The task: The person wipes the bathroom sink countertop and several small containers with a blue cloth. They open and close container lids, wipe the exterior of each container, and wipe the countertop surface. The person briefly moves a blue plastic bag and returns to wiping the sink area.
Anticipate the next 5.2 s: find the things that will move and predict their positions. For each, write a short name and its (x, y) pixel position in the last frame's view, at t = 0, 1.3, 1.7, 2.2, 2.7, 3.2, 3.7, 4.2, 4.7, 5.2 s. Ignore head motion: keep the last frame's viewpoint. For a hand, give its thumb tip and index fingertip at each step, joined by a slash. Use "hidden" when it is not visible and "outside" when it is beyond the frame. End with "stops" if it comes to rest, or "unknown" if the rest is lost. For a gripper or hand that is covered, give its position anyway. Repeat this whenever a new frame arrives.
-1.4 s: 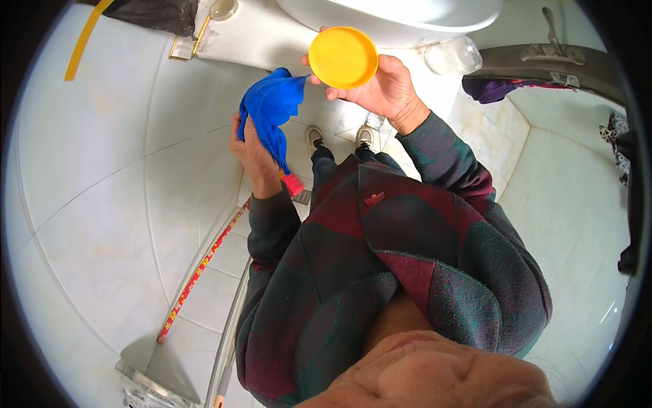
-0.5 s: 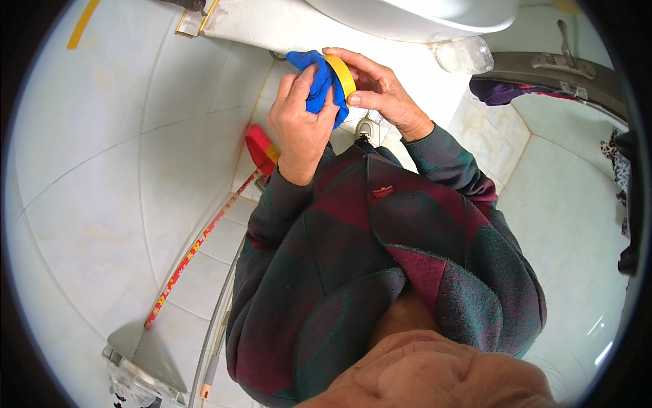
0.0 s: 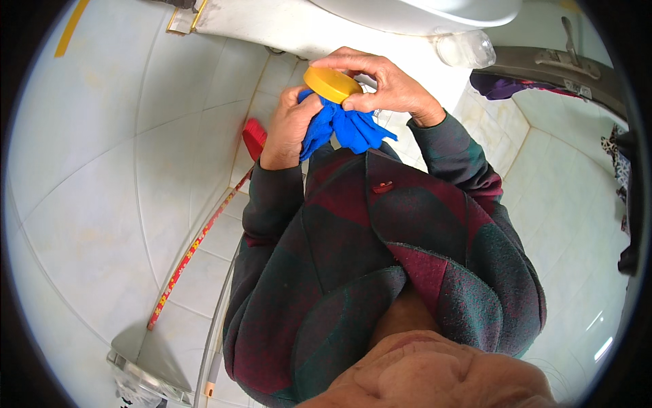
blue cloth: (338, 125) (329, 63) (352, 75) (363, 79) (350, 95) (338, 94) (323, 97) (331, 93) (399, 65) (289, 45)
yellow plastic lid: (332, 84) (345, 93) (350, 117) (389, 105) (456, 94) (488, 86) (453, 94) (443, 87) (450, 91) (441, 83)
left hand: (323, 88)/(332, 91) (338, 89)/(321, 71) (345, 105)/(348, 95) (366, 121)/(370, 114) (349, 107)/(352, 103) (331, 101)/(335, 98) (317, 101)/(318, 96) (338, 103)/(330, 93) (425, 96)/(426, 81) (303, 55)/(290, 47)
right hand: (344, 104)/(314, 68) (348, 116)/(335, 72) (348, 136)/(337, 97) (381, 132)/(385, 85) (438, 114)/(462, 84) (471, 101)/(496, 80) (438, 108)/(457, 88) (431, 101)/(449, 81) (438, 103)/(452, 82) (436, 95)/(450, 77)

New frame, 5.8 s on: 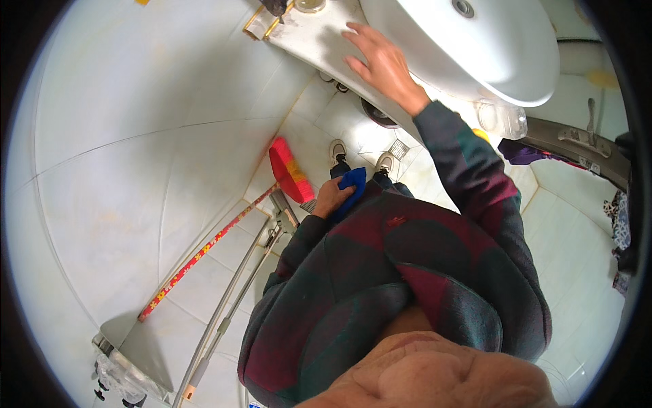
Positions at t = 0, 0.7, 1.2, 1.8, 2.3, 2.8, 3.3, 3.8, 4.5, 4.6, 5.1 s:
blue cloth: (351, 187) (329, 188) (302, 153) (327, 124) (395, 143) (378, 127) (372, 120) (398, 164) (396, 151) (396, 149) (388, 177)
clear round lid with white and metal insert: (310, 4) (308, 3) (316, 47) (399, 108) (411, 123) (423, 139) (429, 130) (421, 138) (422, 135) (424, 136) (420, 146)
left hand: (352, 188)/(346, 182) (329, 188)/(325, 188) (301, 147)/(300, 144) (326, 123)/(314, 106) (406, 140)/(391, 111) (380, 123)/(374, 111) (367, 116)/(357, 98) (396, 169)/(392, 137) (399, 161)/(403, 131) (399, 160)/(403, 130) (397, 161)/(396, 138)
right hand: (349, 58)/(346, 33) (313, 8)/outside (319, 68)/(307, 26) (394, 125)/(394, 81) (415, 141)/(410, 119) (407, 152)/(421, 118) (446, 131)/(423, 107) (442, 134)/(414, 120) (416, 155)/(418, 116) (416, 156)/(420, 116) (407, 165)/(414, 129)

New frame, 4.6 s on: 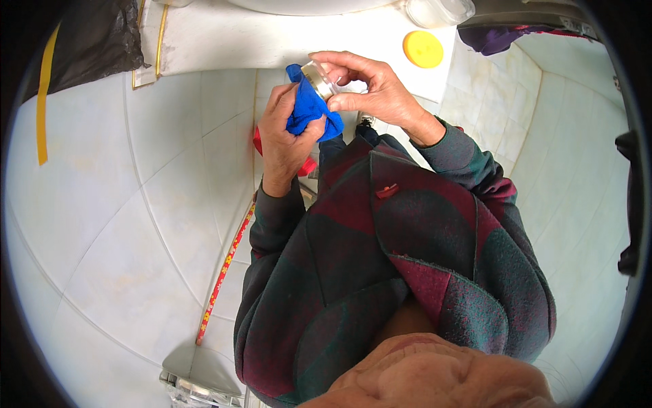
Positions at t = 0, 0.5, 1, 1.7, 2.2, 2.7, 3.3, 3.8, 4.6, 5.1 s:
blue cloth: (310, 108) (325, 138) (318, 133) (326, 141) (318, 133) (298, 99) (314, 97) (320, 102) (324, 121) (335, 137)
clear round lid with white and metal insert: (320, 82) (320, 96) (332, 97) (348, 88) (353, 90) (345, 91) (343, 103) (350, 95) (349, 108) (354, 116)
left hand: (321, 117)/(307, 83) (325, 116)/(317, 91) (296, 114)/(317, 87) (306, 123)/(330, 127) (296, 111)/(314, 118) (254, 98)/(277, 82) (327, 95)/(313, 83) (332, 106)/(321, 77) (311, 99)/(321, 82) (312, 109)/(326, 92)
right hand: (329, 107)/(313, 60) (329, 119)/(305, 80) (345, 120)/(317, 85) (377, 80)/(339, 65) (381, 70)/(333, 77) (349, 111)/(337, 70) (348, 118)/(323, 88) (354, 116)/(336, 72) (351, 131)/(338, 91) (356, 139)/(351, 96)

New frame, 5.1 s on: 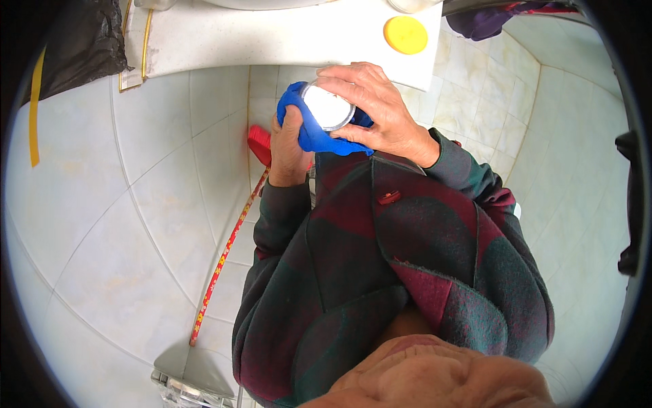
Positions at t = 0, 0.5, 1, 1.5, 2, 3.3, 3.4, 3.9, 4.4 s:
blue cloth: (314, 130) (350, 129) (348, 128) (323, 117) (284, 109) (255, 136) (257, 134) (299, 132) (354, 150)
clear round lid with white and metal insert: (328, 105) (337, 96) (374, 56) (340, 18) (352, 12) hidden hidden (357, 12) (357, 12)
clear glass tumbler: (155, 4) (155, 4) (155, 4) (155, 4) (155, 4) (170, 20) (171, 21) (482, 85) (474, 144)
left hand: (287, 102)/(305, 84) (338, 111)/(334, 88) (339, 121)/(342, 110) (313, 105)/(320, 99) (275, 97)/(284, 92) (242, 123)/(248, 120) (245, 121)/(250, 118) (295, 116)/(300, 114) (357, 144)/(354, 141)
right hand: (334, 129)/(322, 83) (337, 120)/(334, 80) (372, 79)/(375, 45) (345, 37)/(342, 14) (342, 45)/(341, 16) outside (183, 19)/(166, 8) (520, 120)/(497, 50) (472, 148)/(483, 137)

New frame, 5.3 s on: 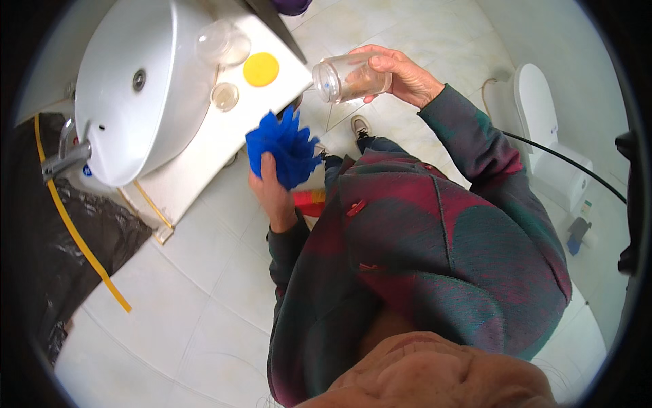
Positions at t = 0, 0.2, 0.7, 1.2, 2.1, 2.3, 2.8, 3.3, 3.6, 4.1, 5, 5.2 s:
blue cloth: (284, 149) (291, 145) (271, 156) (294, 149) (289, 144) (283, 149) (291, 169) (305, 168) (311, 167) (271, 163) (294, 144) (302, 148)
clear glass tumbler: (351, 78) (311, 116) (285, 137) (304, 131) (316, 116) (319, 113) (310, 127) (316, 122) (324, 125) (328, 132) (316, 138) (310, 133)
left hand: (262, 153)/(267, 138) (271, 152)/(266, 127) (254, 160)/(250, 126) (262, 131)/(279, 114) (260, 141)/(266, 121) (258, 148)/(260, 132) (265, 146)/(281, 132) (291, 155)/(295, 139) (310, 164)/(309, 145) (262, 165)/(248, 151) (300, 140)/(287, 128) (298, 135)/(294, 132)
right hand: (371, 58)/(346, 55) (322, 98)/(308, 94) (299, 156)/(283, 115) (316, 147)/(299, 107) (334, 87)/(310, 99) (336, 95)/(320, 88) (323, 131)/(309, 103) (323, 121)/(312, 98) (329, 102)/(318, 104) (333, 95)/(315, 120) (314, 123)/(313, 123) (317, 132)/(311, 112)

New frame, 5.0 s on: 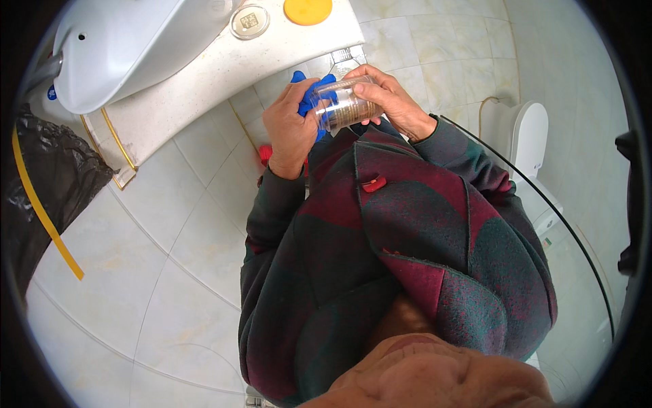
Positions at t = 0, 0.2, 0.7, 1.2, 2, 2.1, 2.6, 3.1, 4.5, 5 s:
blue cloth: (316, 100) (320, 108) (341, 129) (326, 100) (319, 122) (308, 129) (304, 140) (298, 138) (297, 142) (307, 119)
clear glass tumbler: (347, 103) (345, 96) (353, 95) (354, 95) (376, 66) (378, 54) (243, 52) (225, 54) (213, 60) (213, 60)
left hand: (323, 98)/(315, 80) (322, 91)/(316, 86) (337, 97)/(342, 92) (332, 93)/(324, 79) (316, 105)/(315, 103) (305, 111)/(305, 111) (298, 125)/(298, 124) (290, 126)/(293, 123) (284, 127)/(287, 122) (292, 116)/(301, 100)
right hand: (353, 86)/(344, 84) (354, 97)/(349, 73) (363, 113)/(354, 59) (373, 109)/(360, 67) (385, 88)/(385, 39) (386, 74)/(386, 25) (267, 65)/(216, 49) (248, 58)/(196, 55) (303, 129)/(291, 110) (316, 143)/(299, 111)

